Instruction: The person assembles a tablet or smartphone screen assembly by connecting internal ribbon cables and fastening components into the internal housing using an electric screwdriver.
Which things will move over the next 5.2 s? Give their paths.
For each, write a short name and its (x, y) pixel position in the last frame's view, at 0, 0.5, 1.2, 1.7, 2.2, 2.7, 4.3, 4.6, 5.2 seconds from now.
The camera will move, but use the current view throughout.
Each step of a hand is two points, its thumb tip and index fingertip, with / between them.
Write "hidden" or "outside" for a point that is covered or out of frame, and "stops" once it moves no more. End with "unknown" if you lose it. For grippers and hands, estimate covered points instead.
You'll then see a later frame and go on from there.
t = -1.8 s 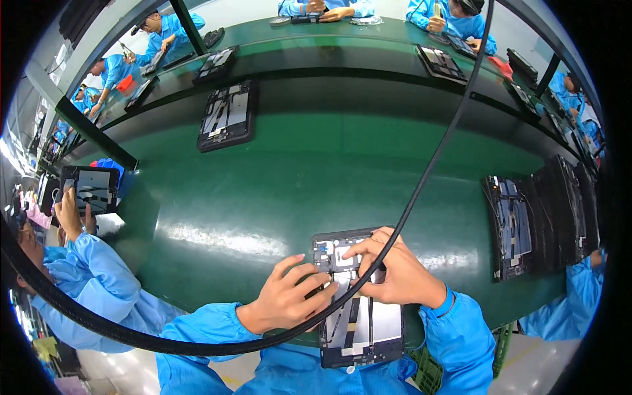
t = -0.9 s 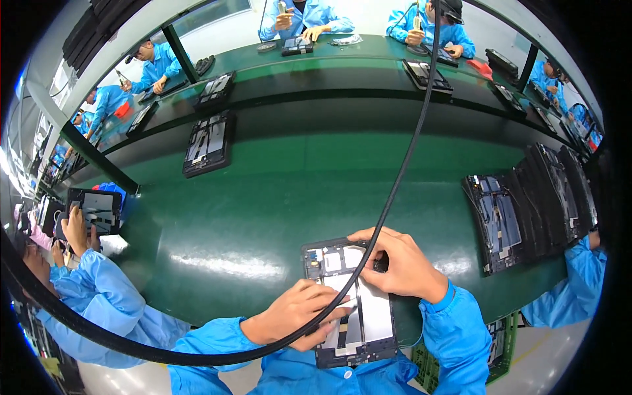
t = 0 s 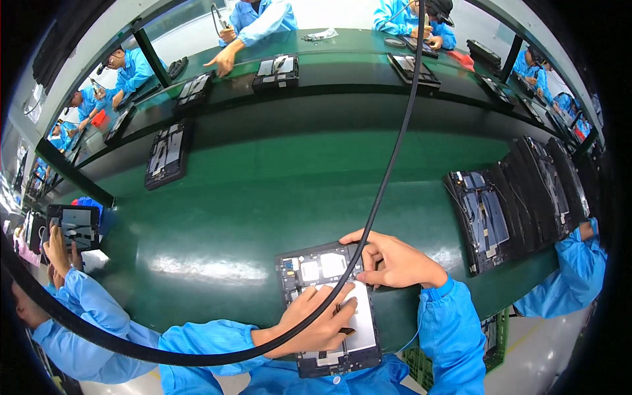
right hand: (359, 280)/(344, 244) (366, 282)/(343, 245) (362, 279)/(343, 242) (339, 271)/(335, 241) (338, 269)/(331, 252) (330, 271)/(327, 257) (345, 276)/(349, 268) (342, 274)/(349, 264) (339, 272)/(342, 263)

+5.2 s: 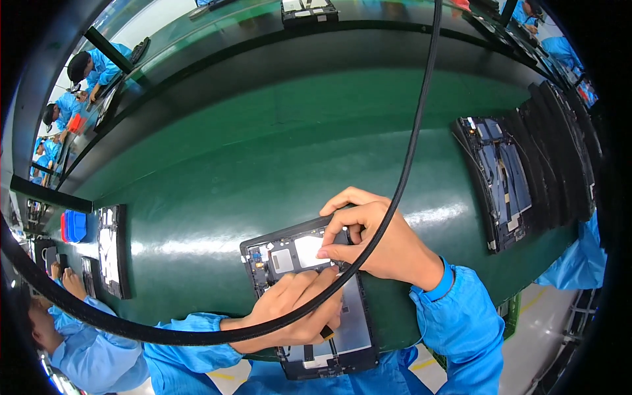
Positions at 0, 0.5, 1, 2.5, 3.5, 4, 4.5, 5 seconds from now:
left hand: (326, 305)/(336, 283) (330, 309)/(334, 284) (335, 310)/(336, 283) (279, 345)/(286, 335) (281, 350)/(276, 337) (285, 352)/(282, 339) (279, 335)/(278, 321) (276, 333)/(274, 316)
right hand: (323, 254)/(327, 242) (347, 267)/(322, 240) (357, 268)/(325, 235) (305, 329)/(302, 321) (311, 325)/(299, 322) (304, 312)/(288, 308) (305, 285)/(283, 277) (306, 285)/(292, 273)

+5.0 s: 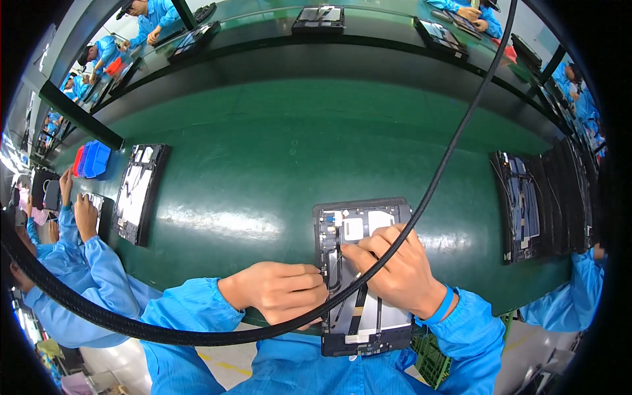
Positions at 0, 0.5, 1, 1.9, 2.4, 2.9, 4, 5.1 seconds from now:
open tablet assembly with ribbon cables: (364, 276) (363, 278) (369, 262) (352, 249) (334, 249) (338, 251) (375, 289) (291, 75)
left hand: (315, 310)/(321, 290) (320, 308)/(316, 291) (318, 305)/(313, 289) (310, 288)/(308, 270) (313, 298)/(318, 264) (310, 297)/(318, 264) (329, 360)/(358, 351) (324, 166)/(317, 109)
right hand: (359, 263)/(351, 248) (340, 246)/(334, 240) (340, 255)/(327, 242) (335, 253)/(324, 244) (339, 254)/(326, 241) (339, 257)/(323, 238) (389, 218)/(373, 203) (503, 263)/(516, 218)

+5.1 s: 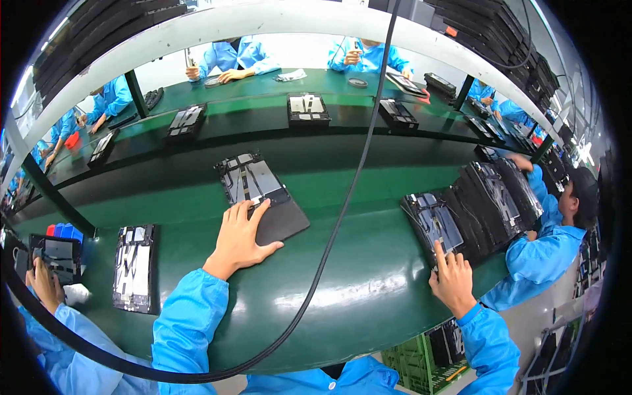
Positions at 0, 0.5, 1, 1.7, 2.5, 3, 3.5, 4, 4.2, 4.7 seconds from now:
open tablet assembly with ribbon cables: (254, 193) (210, 175) (94, 284) stops
open tablet assembly with ribbon cables: (433, 227) (395, 250) (337, 292) (335, 303) (333, 303) stops
left hand: (278, 244)/(267, 202) (215, 203)/(212, 189) (287, 265)/(293, 233) (298, 287)/(312, 249) (299, 286)/(311, 249) (296, 297)/(299, 286) (299, 301)/(301, 282) (297, 301)/(301, 285) (306, 300)/(317, 287) (340, 327)/(354, 310)
right hand: (439, 276)/(439, 241) (389, 298)/(361, 289) (317, 302)/(308, 284) (328, 263)/(329, 256) (328, 277)/(332, 270) (329, 281)/(331, 275) (329, 287)/(332, 282) (339, 278)/(339, 276) (348, 273)/(349, 270) (362, 279)/(363, 275)

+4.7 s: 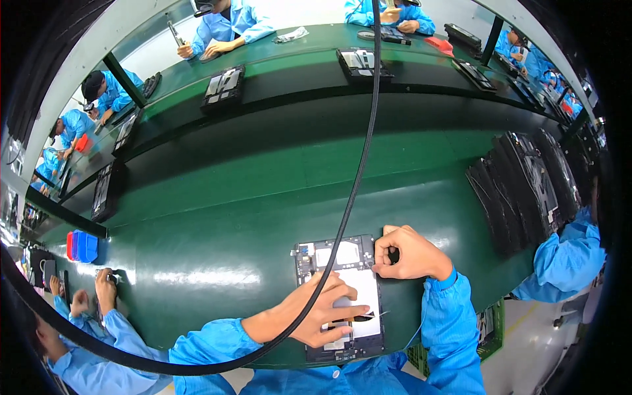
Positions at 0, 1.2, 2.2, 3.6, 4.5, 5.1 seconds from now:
left hand: (349, 327)/(366, 308) (351, 308)/(364, 285) (354, 307)/(360, 289) (351, 300)/(357, 280) (350, 298)/(356, 283) (357, 296)/(357, 286)
right hand: (379, 270)/(381, 265) (378, 272)/(382, 266) (377, 274)/(382, 267) (354, 255)/(352, 246) (370, 269)/(357, 238) (371, 268)/(361, 237)

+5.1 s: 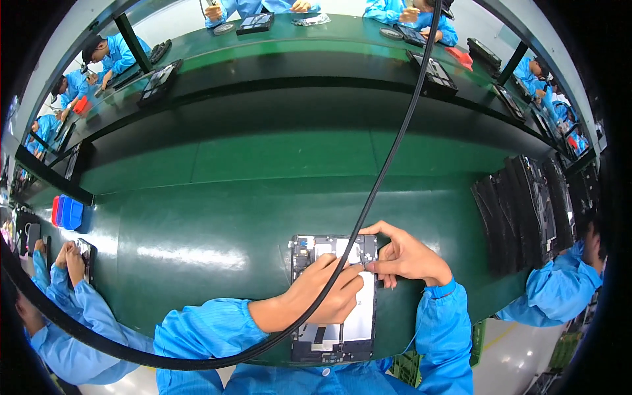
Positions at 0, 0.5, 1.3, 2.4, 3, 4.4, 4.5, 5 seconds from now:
left hand: (349, 295)/(350, 285) (320, 271)/(329, 266) (301, 261)/(296, 233) (301, 251)/(287, 218) (303, 275)/(281, 262) (282, 313)/(291, 301) (282, 310)/(293, 300) (285, 306)/(296, 297)
right hand: (367, 269)/(359, 235) (371, 253)/(367, 220) (343, 248)/(337, 228) (330, 255)/(323, 232) (304, 304)/(303, 293) (307, 285)/(302, 275) (305, 286)/(307, 279) (306, 284)/(308, 277)

